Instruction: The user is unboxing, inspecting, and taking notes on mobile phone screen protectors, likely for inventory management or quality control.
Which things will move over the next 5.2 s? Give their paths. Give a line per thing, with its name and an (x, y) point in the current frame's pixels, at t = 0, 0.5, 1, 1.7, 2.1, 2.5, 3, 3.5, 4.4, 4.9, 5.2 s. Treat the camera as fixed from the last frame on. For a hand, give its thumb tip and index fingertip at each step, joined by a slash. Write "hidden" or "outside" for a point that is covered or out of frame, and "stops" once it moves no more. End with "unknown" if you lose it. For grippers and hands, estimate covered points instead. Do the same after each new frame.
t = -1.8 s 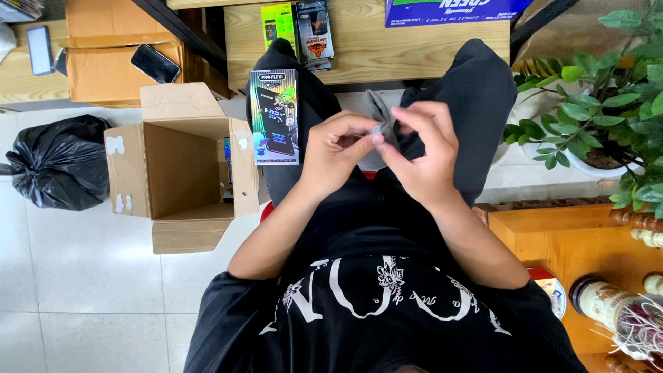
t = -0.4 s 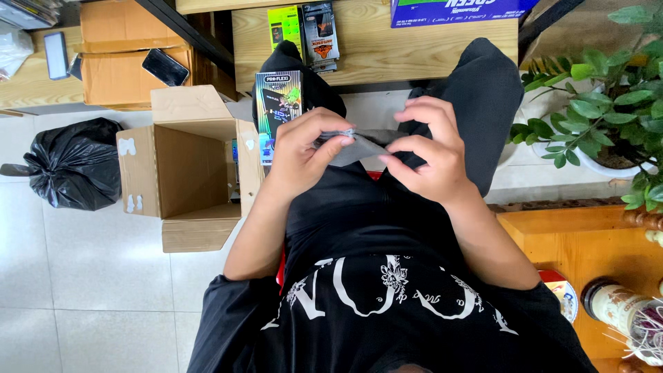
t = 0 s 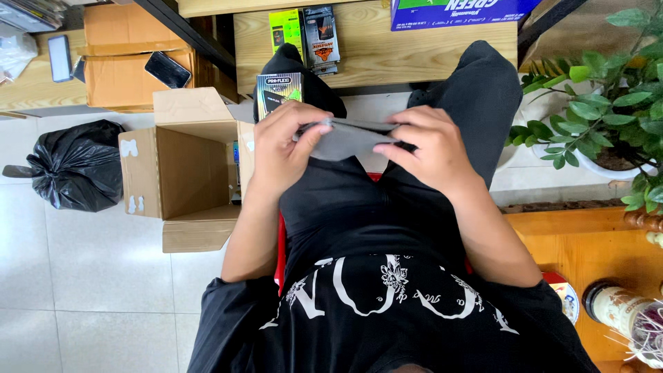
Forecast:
gray cleaning cloth: (350, 140) (377, 128) (373, 149) (380, 138) (390, 142) (392, 131) (382, 69) (367, 138) (358, 149) (404, 80) (342, 103)
holographic Pro-Flexi box: (279, 102) (279, 102) (279, 102) (279, 102) (277, 118) (296, 120) (355, 148) (331, 79) (319, 78) (321, 106) (302, 83)
left hand: (330, 122)/(332, 118) (312, 108)/(316, 104) (376, 142)/(364, 142) (352, 121)/(348, 123) (263, 119)/(253, 116) (301, 136)/(295, 114) (340, 97)/(376, 80) (323, 88)/(372, 83) (309, 84)/(318, 55) (371, 117)/(354, 63) (317, 98)/(331, 61)
right hand: (379, 143)/(394, 143) (421, 115)/(444, 80) (385, 121)/(382, 105) (457, 124)/(386, 105) (430, 124)/(398, 122) (427, 123)/(395, 109) (342, 128)/(340, 83) (347, 186)/(339, 150) (354, 188)/(341, 162) (403, 133)/(395, 79) (340, 152)/(335, 115)

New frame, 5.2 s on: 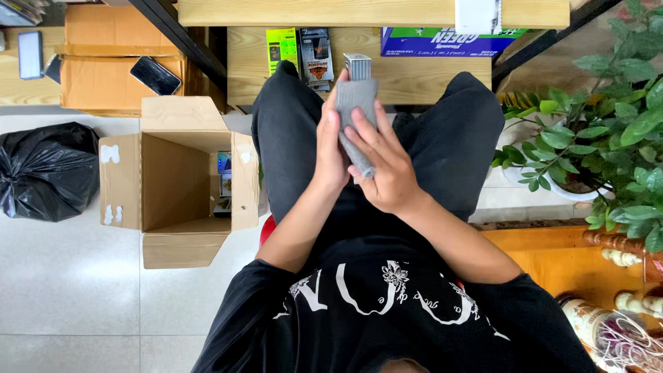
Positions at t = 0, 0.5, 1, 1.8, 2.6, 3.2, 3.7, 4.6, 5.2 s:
gray cleaning cloth: (356, 119) (349, 165) (434, 116) (360, 167) (416, 115) (424, 104) (378, 157) (358, 172) (419, 124)
holographic Pro-Flexi box: (357, 98) (327, 107) (350, 114) (340, 106) (360, 126) (370, 122) (325, 109) (361, 126) (364, 134)
left hand: (331, 113)/(342, 79) (313, 90)/(315, 72) (312, 96)/(353, 86) (292, 93)/(327, 83) (337, 124)/(341, 91) (352, 117)/(349, 74) (287, 92)/(285, 73) (317, 109)/(371, 103) (331, 114)/(349, 82)
right hand: (352, 166)/(348, 130) (348, 202)/(341, 178) (441, 141)/(431, 104) (347, 200)/(324, 171) (408, 129)/(400, 78) (443, 96)/(415, 54) (371, 167)/(370, 132) (342, 223)/(323, 183) (419, 138)/(419, 94)

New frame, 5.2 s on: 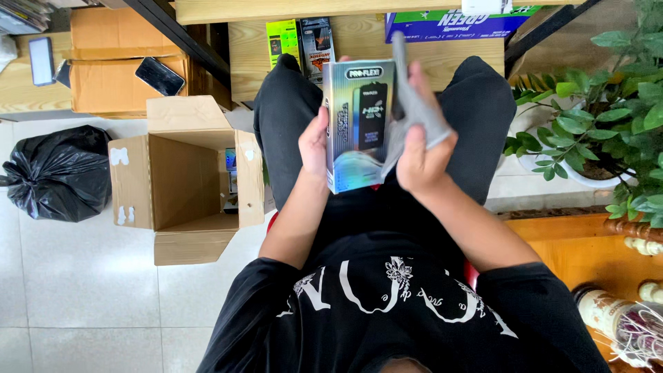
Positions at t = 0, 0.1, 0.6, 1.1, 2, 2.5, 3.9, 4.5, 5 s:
gray cleaning cloth: (414, 112) (372, 141) (392, 92) (404, 134) (417, 113) (373, 131) (397, 121) (419, 29) outside
holographic Pro-Flexi box: (359, 124) (344, 113) (369, 153) (368, 151) (376, 122) (326, 116) (294, 101) (354, 125) (352, 92)
left hand: (326, 105)/(345, 71) (310, 100)/(336, 89) (353, 139)/(372, 86) (381, 179)/(373, 128) (370, 173)/(361, 113) (295, 83)/(322, 83) (238, 89)/(261, 82) (352, 99)/(342, 78) (349, 85)/(338, 53)
right hand: (414, 126)/(414, 80) (371, 176)/(368, 131) (381, 135)/(380, 90) (425, 169)/(383, 130) (434, 79)/(403, 94) (350, 174)/(345, 124) (418, 92)/(410, 96) (452, 11)/(433, 3) (364, 19)/(360, 21)

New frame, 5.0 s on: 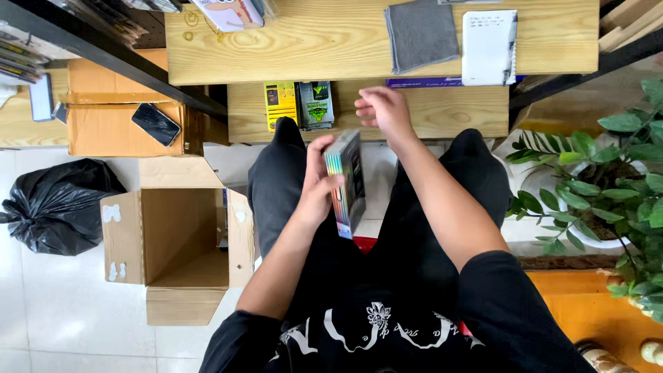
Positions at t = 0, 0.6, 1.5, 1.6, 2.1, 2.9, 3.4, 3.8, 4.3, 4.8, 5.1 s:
holographic Pro-Flexi box: (346, 183) (359, 57) (340, 77) (341, 77) (343, 81) (371, 81) (353, 72) (345, 64) (348, 56) stops
left hand: (343, 179)/(332, 140) (354, 72)/(330, 27) (356, 108)/(364, 49) (357, 108)/(365, 50) (357, 112)/(371, 55) (378, 118)/(376, 71) (358, 106)/(348, 39) (358, 92)/(334, 37) (354, 82)/(357, 56) (371, 77)/(341, 70) (367, 76)/(347, 66)
right hand: (363, 93)/(358, 93) (377, 69)/(390, 37) (387, 92)/(386, 62) (388, 93)/(388, 63) (393, 98)/(389, 61) (410, 82)/(404, 61) (378, 99)/(379, 95) (379, 81)/(376, 76) (379, 79)/(375, 88) (367, 91)/(356, 90) (371, 84)/(371, 80)

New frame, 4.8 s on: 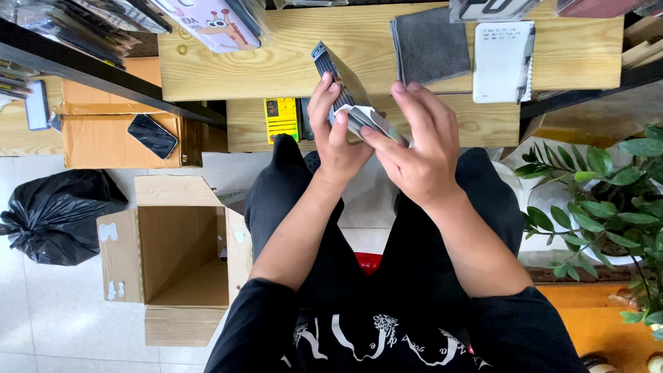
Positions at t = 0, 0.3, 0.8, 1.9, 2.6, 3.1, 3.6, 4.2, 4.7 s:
holographic Pro-Flexi box: (347, 93) (349, 93) (336, 100) (283, 64) stops
white protector sleeve: hidden hidden hidden (391, 118) (354, 83) (364, 81) (343, 89) (354, 77) (364, 61)
white protector sleeve: hidden hidden (398, 86) (390, 115) (397, 79) (386, 79) (377, 85) (416, 72) (408, 79)
left hand: (375, 107)/(342, 112) (371, 104)/(349, 105) (361, 123)/(354, 69) (364, 103)/(391, 115) (349, 91)/(361, 85) (383, 100)/(349, 59) (364, 104)/(367, 91) (349, 77)/(351, 67) (361, 96)/(347, 62)
right hand: (370, 128)/(359, 129) (375, 120)/(375, 115) (418, 100)/(420, 102) (428, 75)/(426, 74) (404, 79)/(409, 81) (393, 84)/(406, 94) (381, 99)/(403, 72) (434, 71)/(439, 74) (427, 76)/(431, 81)

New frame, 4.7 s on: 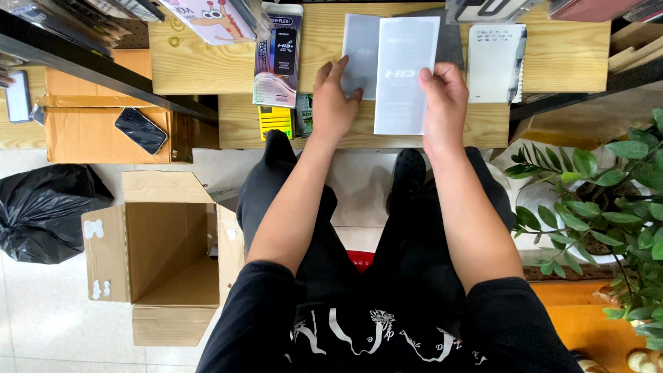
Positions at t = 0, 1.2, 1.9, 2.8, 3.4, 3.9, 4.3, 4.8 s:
white protector sleeve: (405, 76) (355, 93) (377, 142) (398, 175) (370, 192) (359, 176) (329, 158) (312, 153)
black glass screen protector: hidden (351, 38) (391, 79) (437, 102) (376, 136) (362, 120) (327, 96) (315, 88)
left hand: (357, 93)/(343, 58) (318, 69)/(381, 72) (350, 101)/(411, 112) (383, 121)/(438, 138) (353, 99)/(404, 104) (337, 86)/(377, 74) (291, 65)/(331, 41) (273, 58)/(341, 54)
right hand: (424, 73)/(428, 78) (354, 133)/(353, 135) (443, 101)/(410, 61) (493, 55)/(453, 31) (419, 82)/(392, 67) (385, 125)/(376, 74) (343, 166)/(329, 117) (327, 189)/(310, 147)

